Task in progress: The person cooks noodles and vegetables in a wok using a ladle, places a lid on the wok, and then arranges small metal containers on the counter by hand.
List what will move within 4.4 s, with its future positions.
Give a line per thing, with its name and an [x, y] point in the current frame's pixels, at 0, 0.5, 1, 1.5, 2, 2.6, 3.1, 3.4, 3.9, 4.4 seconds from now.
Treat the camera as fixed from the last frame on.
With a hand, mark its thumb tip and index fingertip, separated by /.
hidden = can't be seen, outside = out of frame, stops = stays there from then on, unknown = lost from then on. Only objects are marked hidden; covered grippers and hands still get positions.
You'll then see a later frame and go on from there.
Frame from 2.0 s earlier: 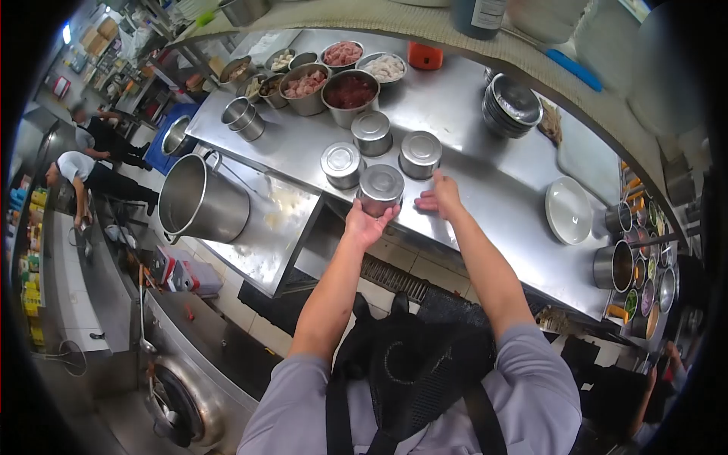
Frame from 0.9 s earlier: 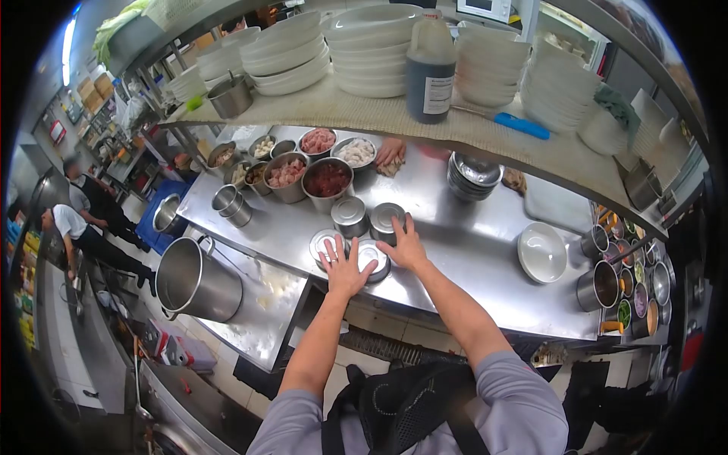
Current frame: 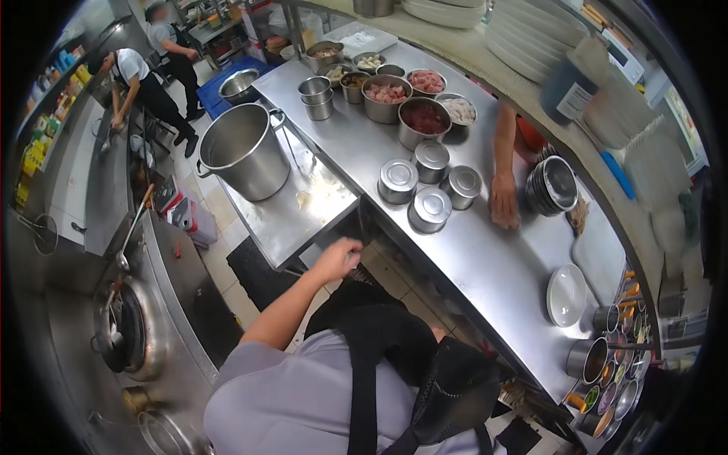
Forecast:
stack of open steel cups: [316, 98] [316, 98] [305, 87] [295, 83] stops
left hand: [357, 258]/[358, 247] [342, 112]/[342, 111] [324, 98]/[319, 94] [372, 136]/[381, 132] [430, 300]/[430, 294] [478, 292]/[474, 288] [529, 423]/[531, 421] [556, 432]/[558, 430] outside outside
right hand: [421, 331]/[425, 324] [429, 307]/[434, 307] [401, 329]/[405, 331] [386, 319]/[389, 320] [356, 405]/[358, 405] [355, 431]/[356, 431] [512, 432]/[523, 427] [552, 439]/[556, 435] unknown

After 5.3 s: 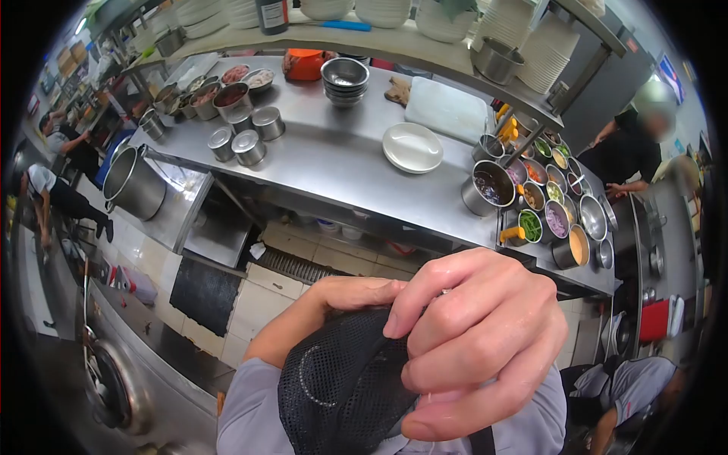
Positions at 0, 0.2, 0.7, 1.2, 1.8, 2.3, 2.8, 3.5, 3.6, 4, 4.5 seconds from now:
left hand: [406, 289]/[433, 302] [374, 269]/[408, 278] [287, 293]/[296, 299] [278, 341]/[287, 345] [279, 360]/[290, 364] [250, 329]/[259, 335] [231, 341]/[243, 347] [231, 324]/[241, 328] [232, 319]/[243, 324] [241, 312]/[253, 319] [245, 297]/[257, 305]
right hand: [403, 411]/[422, 423] [347, 418]/[362, 433] outside outside outside [128, 451]/[123, 444] [56, 369]/[61, 375] [63, 265]/[62, 265] [70, 238]/[67, 239] [107, 143]/[104, 154] [148, 111]/[140, 120]

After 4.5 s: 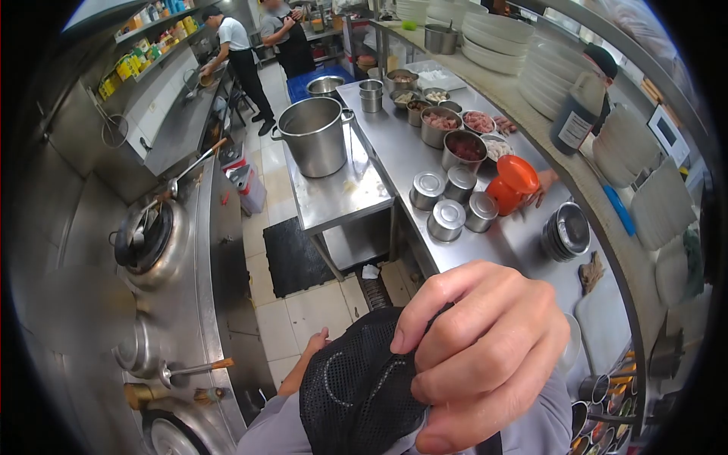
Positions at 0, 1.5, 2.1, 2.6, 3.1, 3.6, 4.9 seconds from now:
left hand: [327, 324]/[329, 334] [285, 337]/[290, 343] [264, 328]/[270, 337] [270, 331]/[274, 339] [256, 319]/[265, 328] [267, 319]/[274, 330] [270, 256]/[271, 264]
right hand: outside/[424, 440] [159, 395]/[135, 396] [91, 348]/[81, 341] [92, 289]/[86, 280] [162, 180]/[165, 175] [185, 155]/[172, 143] [135, 162]/[129, 149]

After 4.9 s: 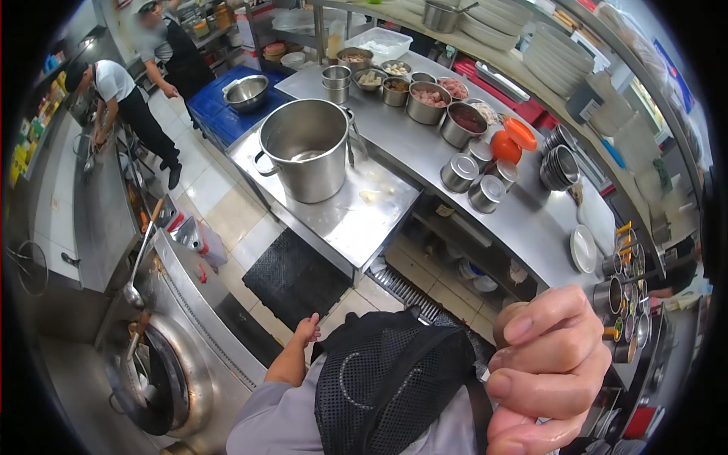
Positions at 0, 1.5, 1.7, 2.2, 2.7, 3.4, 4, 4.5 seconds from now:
left hand: [318, 312]/[318, 319] [325, 302]/[322, 307] [326, 305]/[324, 312] [328, 307]/[326, 316] [328, 308]/[328, 318] [327, 303]/[326, 312] [324, 300]/[324, 309] [339, 305]/[332, 318]
right hand: [475, 445]/outside [529, 424]/[539, 436] [553, 408]/[567, 410] [543, 421]/[552, 420] [553, 424]/[558, 417] [562, 422]/[549, 413] [563, 421]/[557, 405] [577, 368]/[559, 355]

